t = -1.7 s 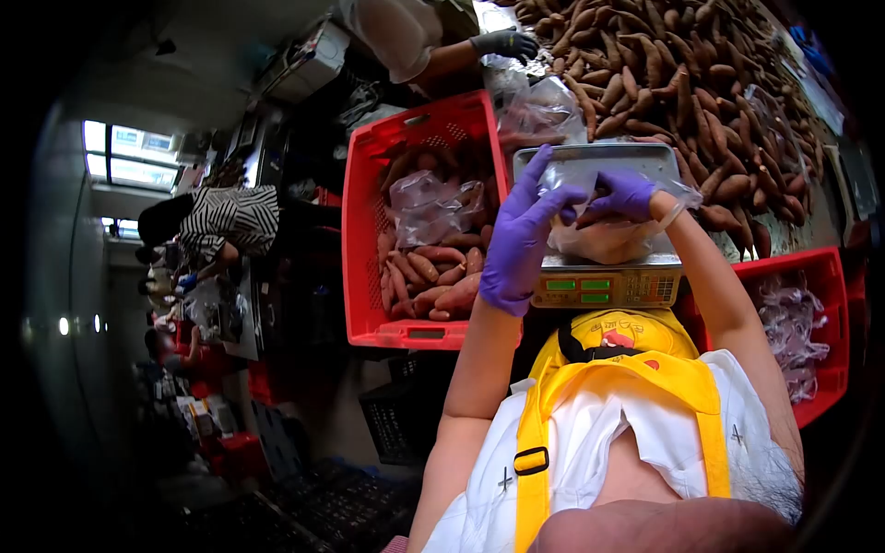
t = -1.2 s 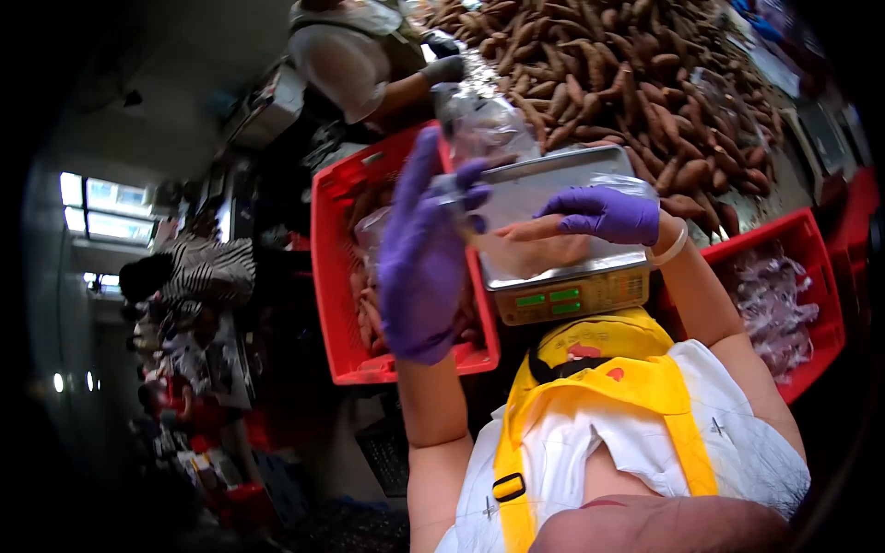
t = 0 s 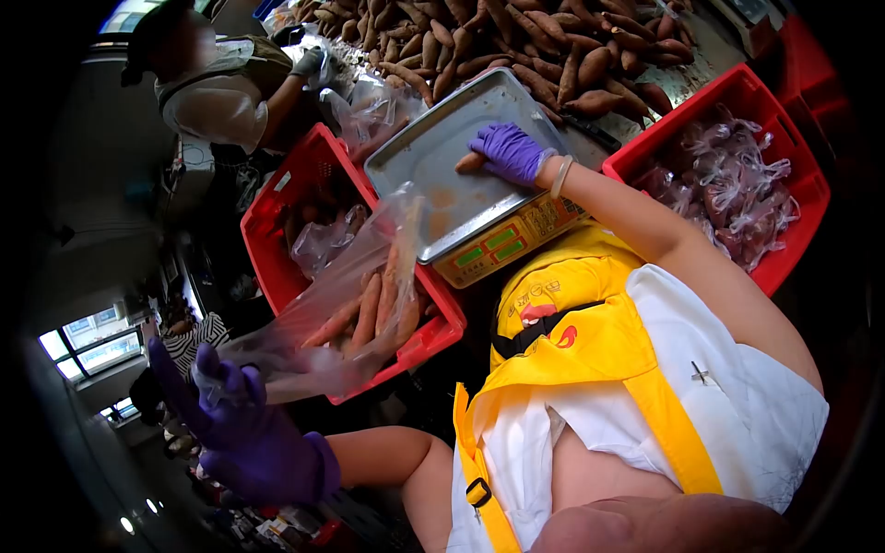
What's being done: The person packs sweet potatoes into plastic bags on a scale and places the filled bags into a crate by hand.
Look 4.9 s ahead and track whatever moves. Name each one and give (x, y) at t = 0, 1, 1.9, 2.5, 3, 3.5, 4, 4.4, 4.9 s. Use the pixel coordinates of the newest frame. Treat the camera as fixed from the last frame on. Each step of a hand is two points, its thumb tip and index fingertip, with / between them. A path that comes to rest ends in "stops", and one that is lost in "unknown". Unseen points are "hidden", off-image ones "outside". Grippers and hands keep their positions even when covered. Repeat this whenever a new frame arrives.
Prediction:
clear plastic bag of sweet potatoes: (357, 307) (416, 264) (456, 182) (462, 172) (472, 164) (458, 179) (465, 185) (456, 193) (354, 235)
left hand: (197, 454)/(169, 359) (410, 226)/(379, 192) (404, 240)/(324, 240) (360, 277)/(314, 267) (422, 184)/(415, 177) (376, 219)/(388, 190) (394, 226)/(396, 194) (384, 225)/(387, 192) (209, 372)/(230, 277)
right hand: (485, 167)/(476, 146) (467, 161)/(458, 149) (512, 157)/(474, 143) (567, 125)/(551, 102) (530, 177)/(517, 178) (483, 159)/(466, 144) (460, 158)/(457, 168) (432, 192)/(411, 180) (487, 109)/(474, 106)

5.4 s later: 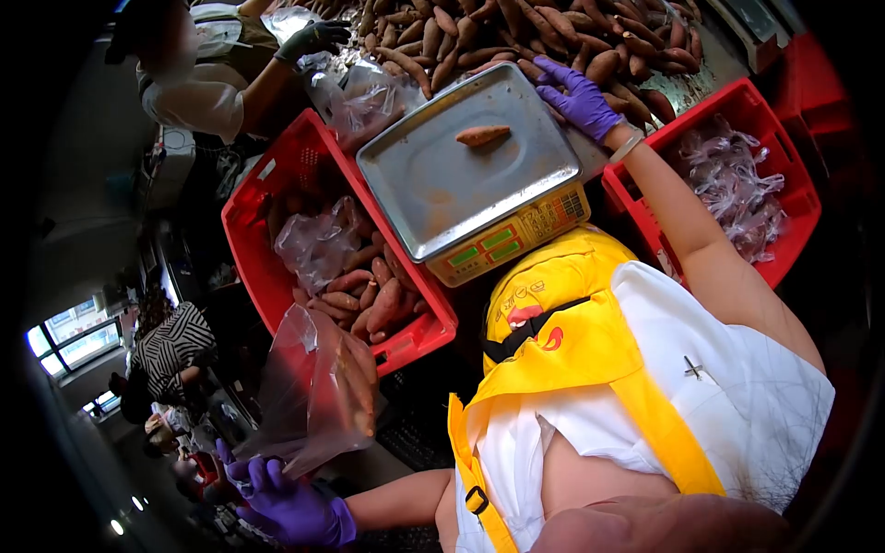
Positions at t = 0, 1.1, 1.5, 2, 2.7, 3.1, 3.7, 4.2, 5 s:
clear plastic bag of sweet potatoes: (321, 387) (442, 195) (517, 182) (507, 185) (504, 198) (505, 199) (504, 199) (496, 204) (480, 192)
small tapered sweet potato: (483, 135) (493, 63) (454, 1) (416, 19) (403, 37) (388, 37) (392, 44) hidden hidden
left hand: (238, 501)/(227, 454) (231, 375)/(260, 236) (391, 282)/(402, 232) (402, 286)/(413, 240) (412, 303)/(422, 260) (421, 306)/(425, 257) (421, 303)/(427, 253) (409, 295)/(415, 247) (424, 263)/(410, 214)
right hand: (537, 90)/(538, 59) (478, 48)/(475, 57) outside (428, 5)/(405, 6) (436, 4)/(392, 12) (401, 19)/(370, 24) (406, 28)/(380, 26) (386, 44)/(356, 52) (525, 193)/(511, 191)

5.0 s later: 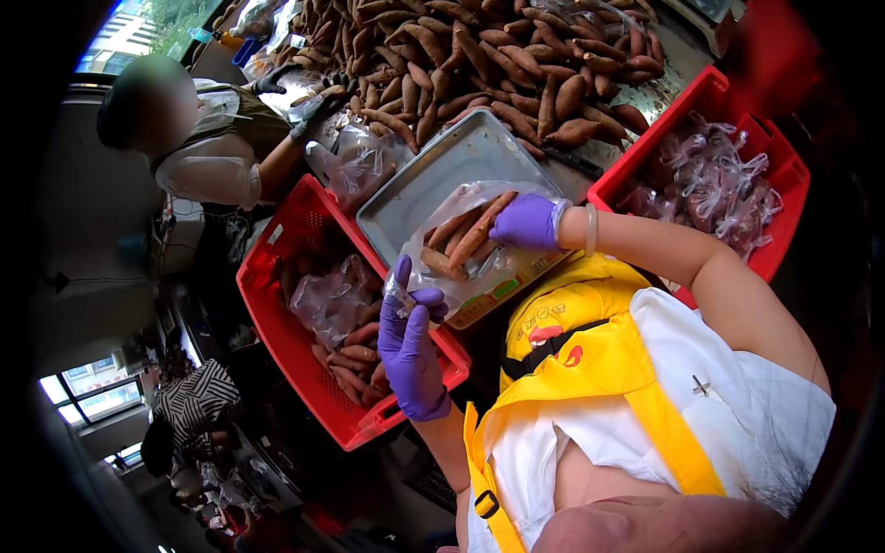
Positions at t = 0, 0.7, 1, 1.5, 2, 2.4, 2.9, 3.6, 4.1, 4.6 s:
clear plastic bag of sweet potatoes: (467, 238) (458, 236) (458, 236) (461, 224) (463, 217) (467, 197) (466, 191) (446, 209) (427, 239) (432, 243)
thick brown sweet potato: hidden hidden hidden hidden hidden hidden (500, 38) (414, 225) (436, 247) (436, 247)
left hand: (420, 308)/(404, 267) (383, 313)/(362, 303) (427, 307)/(361, 300) (414, 277)/(423, 264) (383, 250)/(392, 230) (382, 247)/(392, 230) (396, 239)/(403, 225) (353, 247)/(364, 220) (371, 297)/(351, 288) (414, 255)/(360, 250)
right hand: (512, 231)/(500, 231) (530, 196)/(511, 176) (540, 170)/(529, 134) (518, 216)/(509, 212) (480, 224)/(474, 209) (553, 57)/(560, 47) (469, 55)/(480, 38) (440, 249)/(420, 243) (483, 209)/(453, 187) (473, 243)/(444, 202)

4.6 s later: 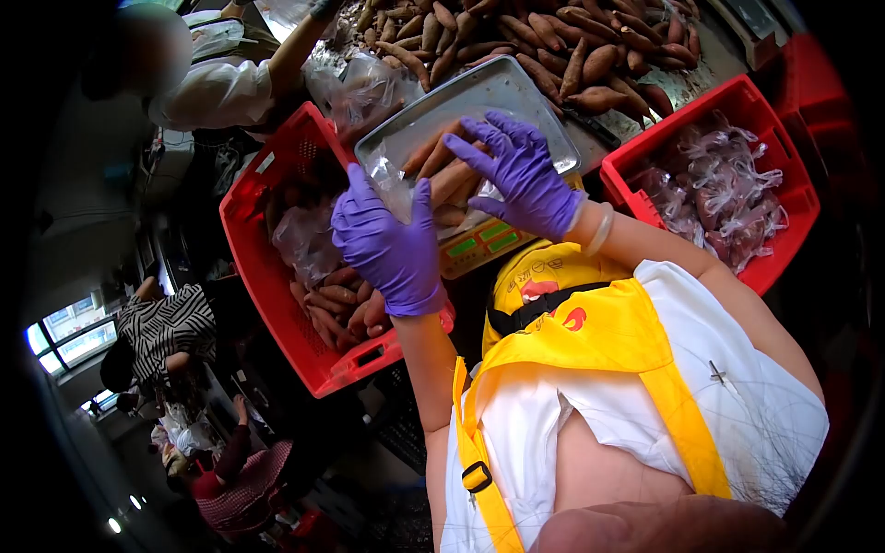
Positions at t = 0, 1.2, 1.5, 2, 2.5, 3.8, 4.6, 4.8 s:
clear plastic bag of sweet potatoes: (442, 177) (448, 154) (462, 178) (463, 176) (458, 173) (443, 172) (703, 179) (758, 219)
left hand: (422, 186)/(361, 173) (367, 170)/(354, 122) (410, 155)/(409, 143) (389, 170)/(381, 158) (381, 181)/(374, 166) (400, 192)/(381, 171) (557, 201)/(559, 166) (533, 199)/(534, 172)
right hand: (485, 185)/(463, 134) (475, 138)/(427, 116) (453, 157)/(422, 121) (509, 189)/(506, 185) (519, 195)/(507, 184) (446, 134)/(436, 137) (751, 175)/(736, 155) (788, 224)/(782, 216)

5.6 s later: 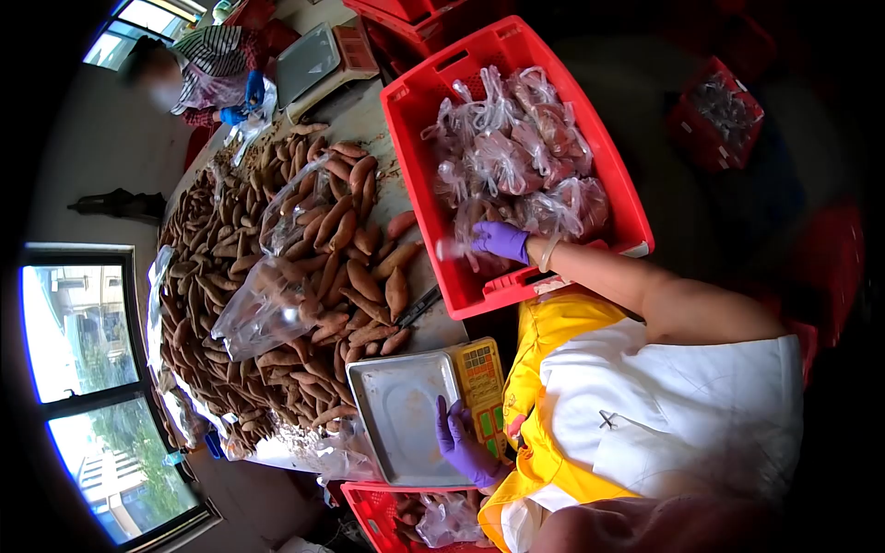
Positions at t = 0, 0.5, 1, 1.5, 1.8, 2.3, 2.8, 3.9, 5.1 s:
clear plastic bag of sweet potatoes: (343, 453) (343, 453) (343, 453) (338, 493) (327, 543) (402, 459) (386, 475) (416, 461) (401, 466)
left hand: (453, 417)/(441, 403) (435, 431)/(422, 419) (428, 492)/(416, 491) (437, 508)/(428, 506) (386, 532)/(383, 546) (407, 506)/(400, 506) (405, 523)/(398, 508) (417, 513)/(408, 512) (425, 495)/(407, 515)
right hand: (470, 243)/(470, 240) (397, 298)/(383, 295) (344, 445)/(312, 438) (296, 496)/(303, 498) (289, 548)/(299, 547) (359, 426)/(357, 425) (400, 497)/(387, 513) (419, 455)/(408, 440) (344, 311)/(322, 305)

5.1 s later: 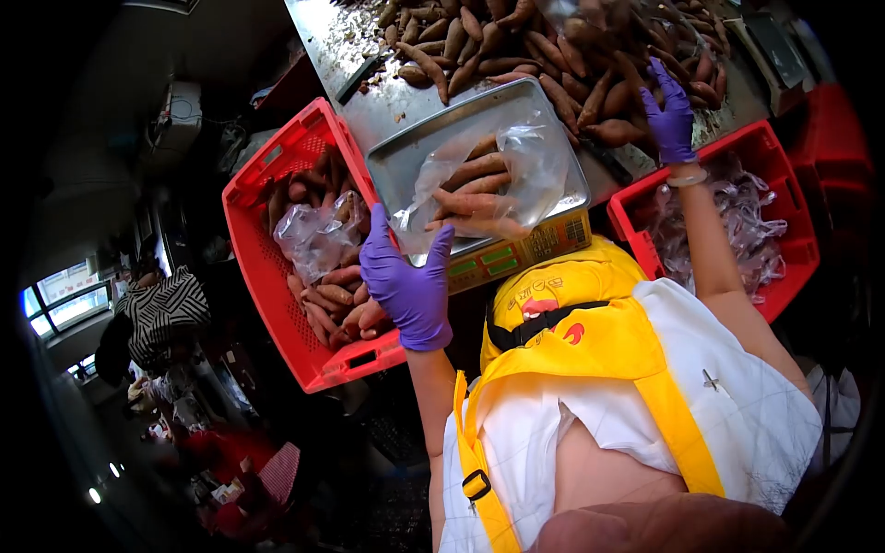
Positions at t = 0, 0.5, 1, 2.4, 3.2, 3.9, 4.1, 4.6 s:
clear plastic bag of sweet potatoes: (477, 187) (469, 189) (467, 184) (445, 170) (455, 165) (461, 150) (468, 145) (486, 137)
left hand: (438, 231)/(383, 214) (345, 252)/(380, 204) (366, 227)/(387, 181) (377, 211)/(396, 179) (392, 216)/(408, 177) (383, 194)/(399, 171) (398, 183)/(413, 160) (439, 174)/(450, 156)
right hand: (638, 93)/(643, 68) (528, 170)/(522, 163) (499, 179)/(503, 161) (412, 91)/(412, 73) (400, 70)/(399, 55) outside outside outside

